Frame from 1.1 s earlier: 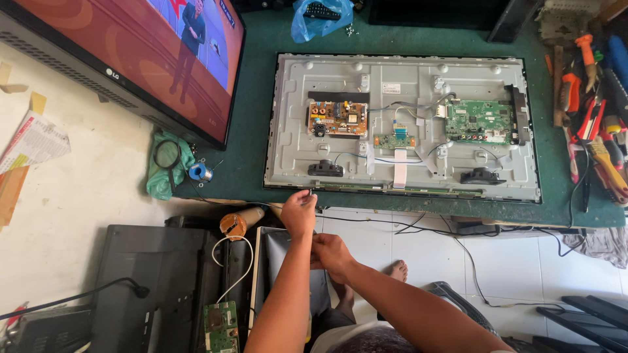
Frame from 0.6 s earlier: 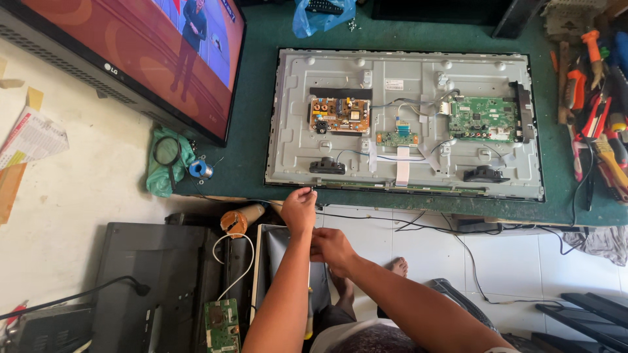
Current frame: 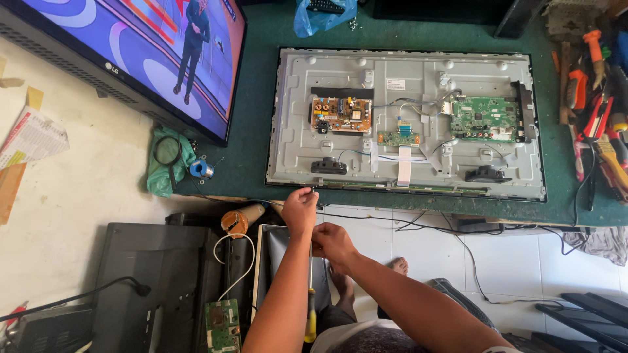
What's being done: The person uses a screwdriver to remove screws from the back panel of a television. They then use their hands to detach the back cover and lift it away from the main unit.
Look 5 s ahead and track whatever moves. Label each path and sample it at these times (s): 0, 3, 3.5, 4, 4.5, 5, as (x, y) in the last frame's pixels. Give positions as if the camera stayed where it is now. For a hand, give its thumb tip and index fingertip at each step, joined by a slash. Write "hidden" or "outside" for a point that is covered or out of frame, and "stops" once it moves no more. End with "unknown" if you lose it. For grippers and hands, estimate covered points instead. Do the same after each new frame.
long screwdriver with yellow and black handle: (311, 286) (528, 306) (589, 287) (579, 234) (569, 177) (544, 142)
left hand: (319, 196)/(312, 192) (364, 23)/(365, 16) (368, 30)/(377, 26) (411, 149)/(414, 148) (405, 248)/(400, 241) (384, 280)/(373, 270)
right hand: (311, 237)/(309, 238) (536, 294)/(535, 295) outside (555, 240)/(563, 233) (587, 202)/(591, 189) (563, 166)/(578, 146)

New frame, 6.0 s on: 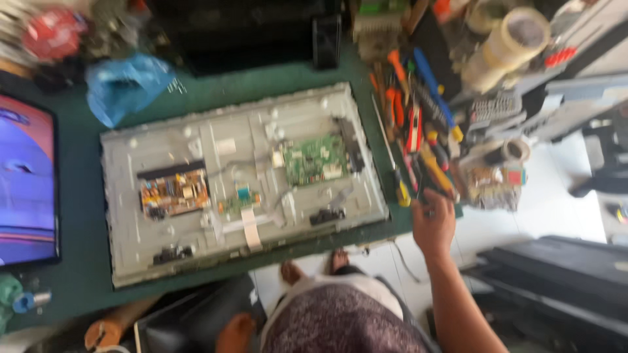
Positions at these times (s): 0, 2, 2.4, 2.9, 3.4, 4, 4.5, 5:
green screwdriver set case: (381, 7) (381, 7) (381, 7) outside outside outside outside outside
left hand: (255, 322)/(251, 322) (376, 53)/(374, 55) outside outside outside outside outside outside
right hand: (417, 208)/(427, 199) (383, 7)/(383, 7) (386, 16)/(387, 15) outside outside outside outside outside

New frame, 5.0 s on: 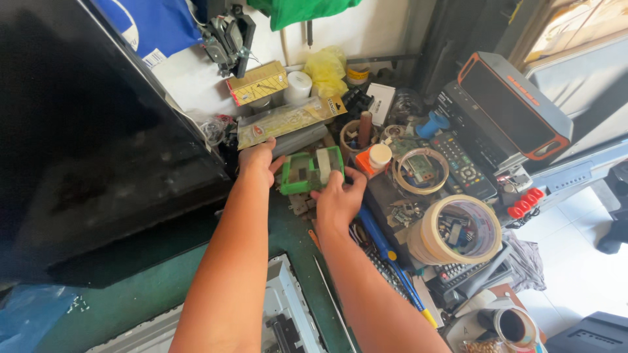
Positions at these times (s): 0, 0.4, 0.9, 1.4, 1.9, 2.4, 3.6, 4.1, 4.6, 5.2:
green screwdriver set case: (312, 170) (322, 251) (356, 323) (380, 335) outside outside outside outside outside outside
left hand: (274, 141)/(256, 157) (286, 163)/(275, 164) (282, 167)/(272, 167) (281, 167)/(279, 174) outside outside outside outside outside outside
right hand: (337, 183)/(346, 176) (366, 267)/(369, 255) (411, 340)/(413, 320) outside/(435, 336) outside outside unknown

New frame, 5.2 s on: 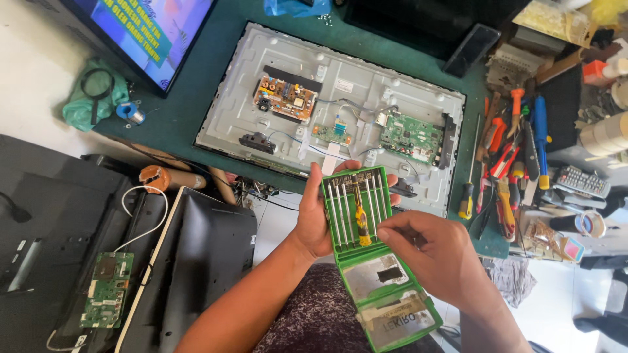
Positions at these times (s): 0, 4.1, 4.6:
thin metal screwdriver bit: hidden (424, 266) (474, 221)
right hand: (384, 238)/(382, 240) (438, 260)/(438, 255) (461, 236)/(462, 234)

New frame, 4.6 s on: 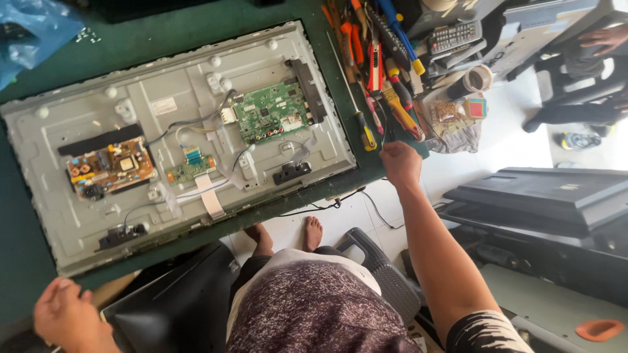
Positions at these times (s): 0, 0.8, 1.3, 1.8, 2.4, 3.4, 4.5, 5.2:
thin metal screwdriver bit: (385, 137) hidden hidden (400, 143) stops
left hand: (65, 285)/(60, 280) (164, 291)/(155, 287) (65, 286)/(42, 293) (65, 277)/(57, 277) (72, 277)/(54, 279) (83, 277)/(55, 279) (216, 203)/(187, 205) (206, 206)/(194, 209)
right hand: (383, 158)/(383, 154) (369, 181)/(368, 162) (365, 179)/(362, 159) (366, 178)/(362, 161) (366, 177)/(361, 163) (366, 179)/(362, 163) (360, 177)/(354, 162) (363, 177)/(361, 162)

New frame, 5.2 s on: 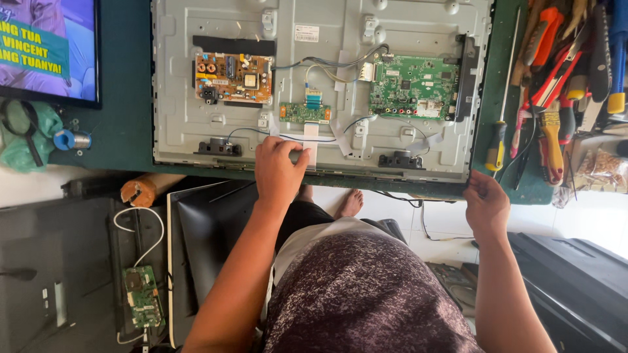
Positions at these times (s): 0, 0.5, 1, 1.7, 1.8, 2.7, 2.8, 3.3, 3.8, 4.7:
left hand: (309, 158)/(298, 156) (302, 165)/(300, 159) (306, 194)/(301, 185) (304, 201)/(296, 178) (303, 202)/(295, 179) (302, 206)/(295, 181) (302, 206)/(295, 181) (302, 206)/(294, 181) (300, 206)/(294, 180) (313, 195)/(297, 180)
right hand: (471, 199)/(474, 181) (464, 198)/(479, 181) (412, 198)/(414, 195) (320, 184)/(323, 184) (317, 180)/(318, 181) (316, 176)/(315, 178) (316, 176)/(314, 178) (315, 176)/(312, 180) (312, 178)/(304, 171) (311, 174)/(304, 172)

